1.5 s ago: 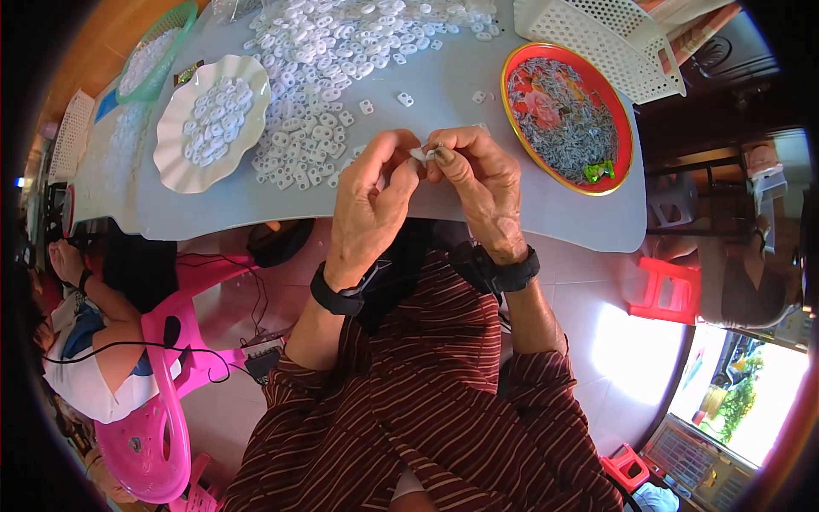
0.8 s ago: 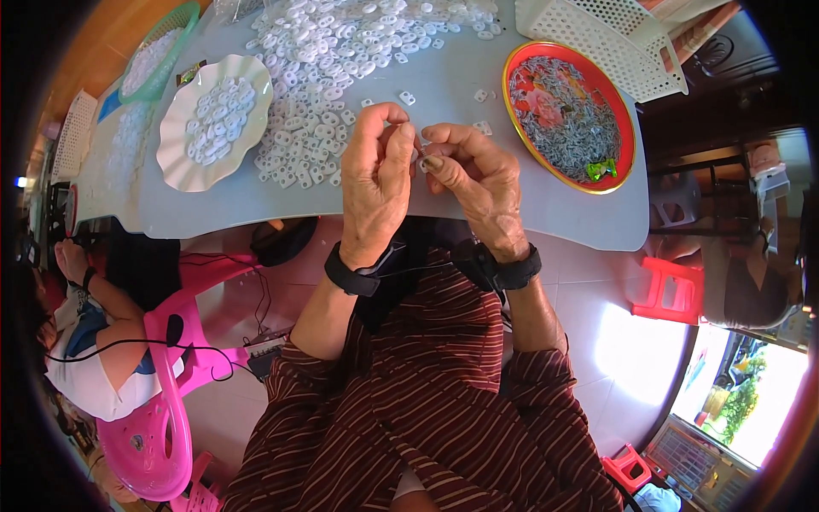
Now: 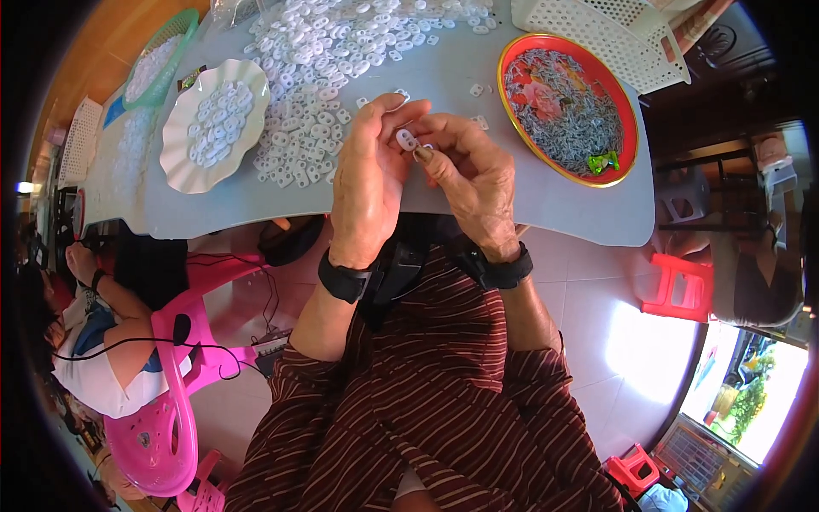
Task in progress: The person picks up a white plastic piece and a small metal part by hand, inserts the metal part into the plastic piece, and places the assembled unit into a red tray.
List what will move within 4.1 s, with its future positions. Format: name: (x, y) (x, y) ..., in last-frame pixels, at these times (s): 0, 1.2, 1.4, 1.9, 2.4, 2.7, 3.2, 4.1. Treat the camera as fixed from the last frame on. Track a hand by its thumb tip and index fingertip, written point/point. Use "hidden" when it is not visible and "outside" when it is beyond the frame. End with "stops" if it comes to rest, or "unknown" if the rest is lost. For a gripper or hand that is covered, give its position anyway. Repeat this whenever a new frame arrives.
white oval plastic cap: (406, 138) (416, 139) (424, 136) (416, 137) stops
left hand: (364, 109)/(405, 102) (399, 140)/(414, 123) (414, 159)/(416, 136) (410, 141)/(414, 138) (400, 131)/(412, 130) (406, 138)/(413, 132) (412, 142)/(410, 151) (403, 128)/(402, 150)

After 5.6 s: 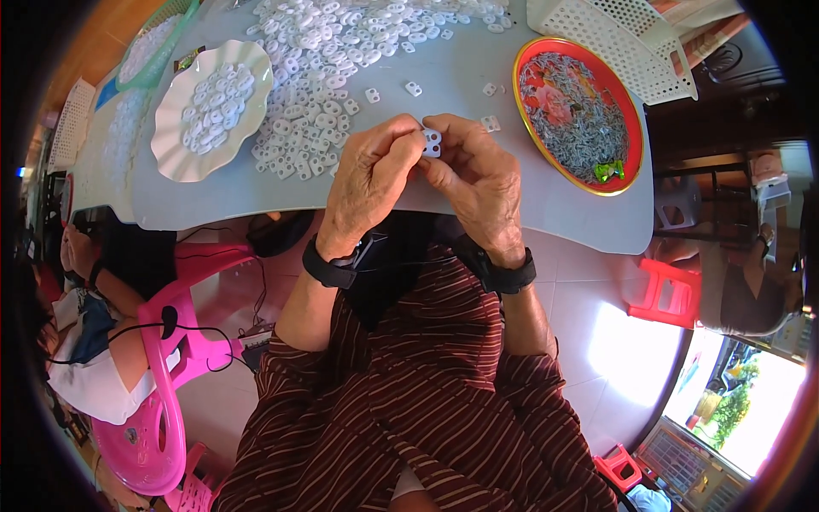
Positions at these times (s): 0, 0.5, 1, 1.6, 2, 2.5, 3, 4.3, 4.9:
handful of white plastic pieces: hidden hidden hidden (363, 37) (363, 37) (363, 37) (363, 37) (347, 46) (406, 82)
left hand: (415, 135)/(414, 146) (415, 138)/(412, 152) (417, 139)/(408, 151) (421, 133)/(419, 158) (429, 138)/(425, 153) (431, 156)/(425, 164) (434, 162)/(423, 168) (447, 171)/(435, 179) (414, 138)/(420, 134)
right hand: (420, 164)/(430, 126) (421, 164)/(428, 134) (425, 162)/(435, 140) (453, 141)/(443, 132) (446, 144)/(441, 137) (555, 64)/(546, 55) outside (322, 48)/(317, 28) (413, 86)/(417, 81)

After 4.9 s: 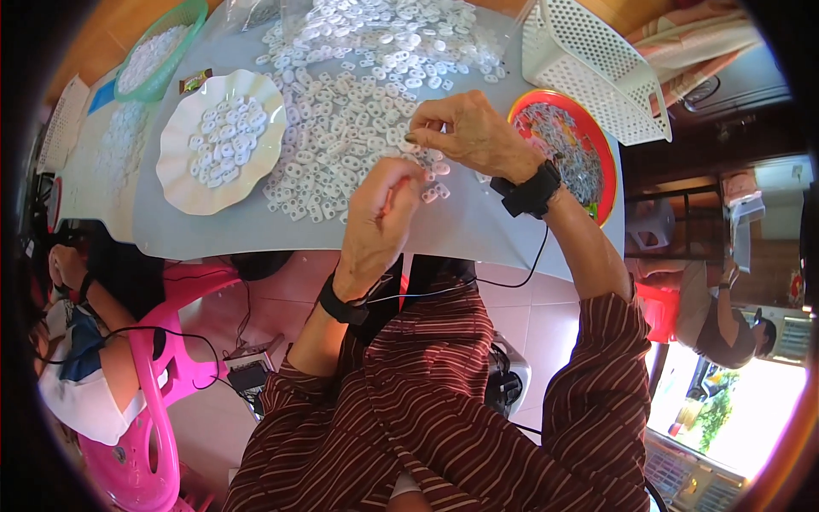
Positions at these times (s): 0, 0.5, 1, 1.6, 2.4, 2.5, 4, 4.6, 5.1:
white plastic base piece: (440, 191) (440, 191) (440, 191) (440, 191) (440, 187) (437, 188) (432, 202) (441, 213) (431, 206)
left hand: (414, 188)/(420, 184) (428, 205)/(430, 200) (405, 197)/(409, 194) (422, 209)/(427, 197) (419, 210)/(423, 200) (419, 208)/(422, 200) (428, 199)/(438, 211) (438, 213)/(445, 219) (429, 207)/(434, 214)
right hand: (414, 138)/(417, 132) (435, 175)/(433, 163) (431, 151)/(427, 150) (465, 181)/(461, 174) (453, 199)/(453, 193) (452, 200)/(451, 195) (507, 184)/(506, 175) (539, 148)/(537, 152) (460, 192)/(456, 183)

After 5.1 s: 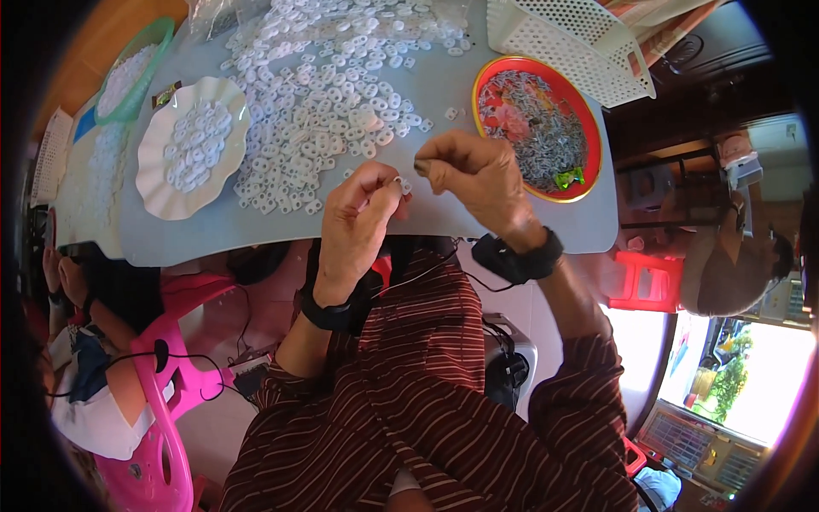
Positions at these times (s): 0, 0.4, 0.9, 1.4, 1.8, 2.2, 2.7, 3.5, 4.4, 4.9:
white plastic base piece: (402, 184) (405, 192) (405, 191) (405, 195) (406, 193) (408, 191) (412, 179) (416, 149) (421, 177) (428, 174)
white oval plastic cap: hidden hidden hidden hidden hidden hidden hidden (386, 172) (390, 169) (406, 172)
small metal pin: (416, 166) (409, 182) (410, 183) (408, 189) (407, 189) (410, 186) hidden hidden hidden hidden
left hand: (398, 185)/(405, 191) (399, 192)/(398, 198) (401, 194)/(397, 198) (399, 197)/(395, 198) (407, 199)/(401, 200) (403, 196)/(403, 197) (408, 186)/(408, 183) (370, 180)/(370, 162) (393, 173)/(391, 168) (402, 183)/(398, 172)
right hand: (430, 166)/(426, 158) (420, 180)/(417, 160) (417, 185)/(418, 162) (415, 187)/(413, 180) (409, 192)/(417, 188) (417, 184)/(417, 184) (415, 182)/(416, 178) (420, 148)/(417, 143) (421, 186)/(416, 173) (430, 179)/(425, 167)

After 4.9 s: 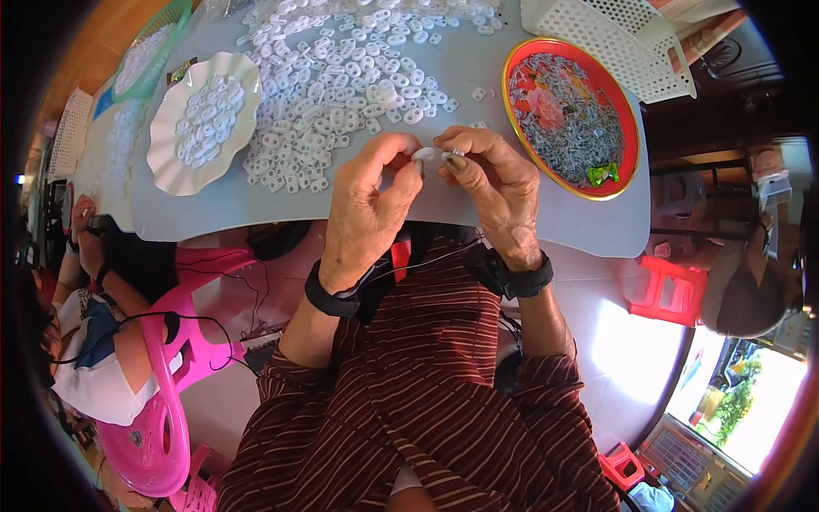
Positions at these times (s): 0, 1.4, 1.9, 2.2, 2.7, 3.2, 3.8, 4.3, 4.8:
left hand: (420, 165)/(417, 153) (417, 161)/(417, 137) (414, 147)/(412, 130) (414, 149)/(418, 138) (424, 153)/(427, 115) (428, 154)/(418, 128) (424, 150)/(423, 158) stops
right hand: (451, 162)/(446, 149) (447, 172)/(447, 149) (446, 170)/(440, 150) (442, 172)/(439, 150) (437, 178)/(438, 150) (441, 173)/(442, 154) stops

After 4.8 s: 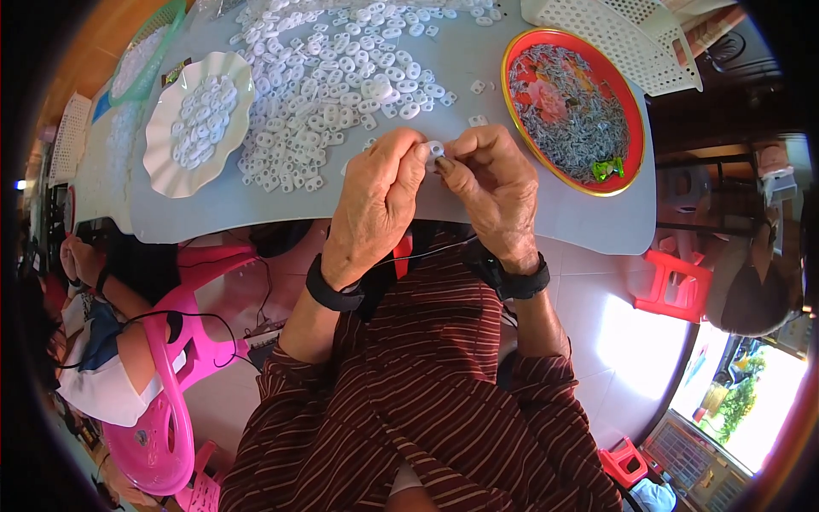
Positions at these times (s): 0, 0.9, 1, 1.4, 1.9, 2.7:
white oval plastic cap: (434, 150) (429, 156) (429, 159) (432, 166) (434, 171) (432, 161)
left hand: (427, 147)/(420, 153) (413, 154)/(413, 164) (416, 154)/(412, 165) (416, 159)/(414, 166) (424, 164)/(410, 174) (420, 157)/(416, 172)
right hand: (441, 166)/(455, 153) (425, 182)/(432, 143) (421, 186)/(426, 147) (421, 185)/(435, 157) (425, 180)/(437, 161) (443, 159)/(436, 152)

